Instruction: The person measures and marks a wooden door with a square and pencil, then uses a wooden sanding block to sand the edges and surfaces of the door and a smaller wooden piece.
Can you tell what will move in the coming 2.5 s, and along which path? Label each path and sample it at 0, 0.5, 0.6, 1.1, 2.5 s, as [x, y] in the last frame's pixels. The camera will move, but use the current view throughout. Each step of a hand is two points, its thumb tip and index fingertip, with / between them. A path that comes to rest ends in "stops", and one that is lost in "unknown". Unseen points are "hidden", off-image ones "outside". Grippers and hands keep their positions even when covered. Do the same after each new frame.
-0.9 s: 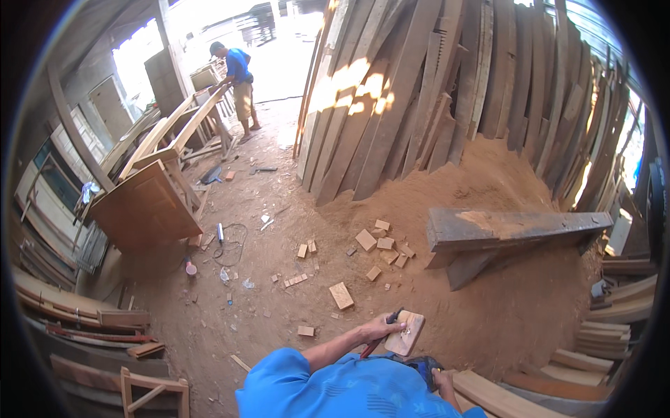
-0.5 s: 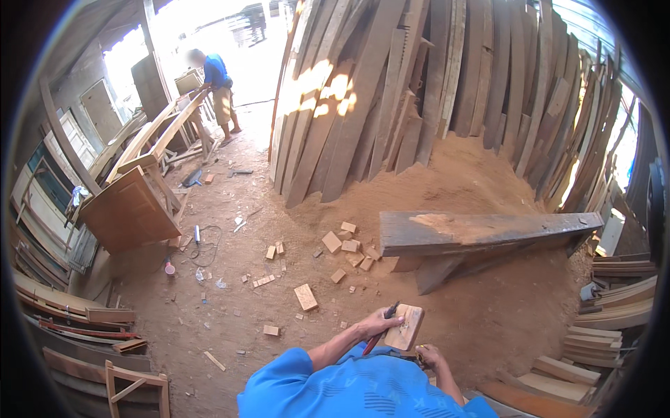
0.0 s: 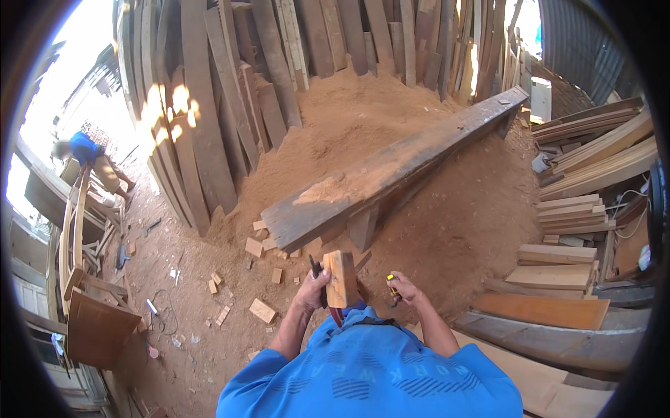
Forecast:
wooden sanding block: [339, 278] [340, 218] [335, 217] [311, 204] [421, 140]
red-handled pliers and black marker: [326, 294] [321, 228] [319, 227] [314, 217] [385, 152]
yellow tape measure: [393, 281] [394, 198] [382, 189] [361, 186] hidden
metal try square: [361, 262] [351, 192] [341, 190] [323, 180] [402, 152]
left hand: [327, 270]/[337, 262] [316, 201]/[330, 199] [309, 202]/[322, 199] [293, 197]/[302, 193] [373, 138]/[371, 136]
right hand: [388, 281]/[389, 279] [387, 207]/[400, 192] [378, 199]/[388, 182] [362, 194]/[364, 172] [403, 150]/[398, 158]

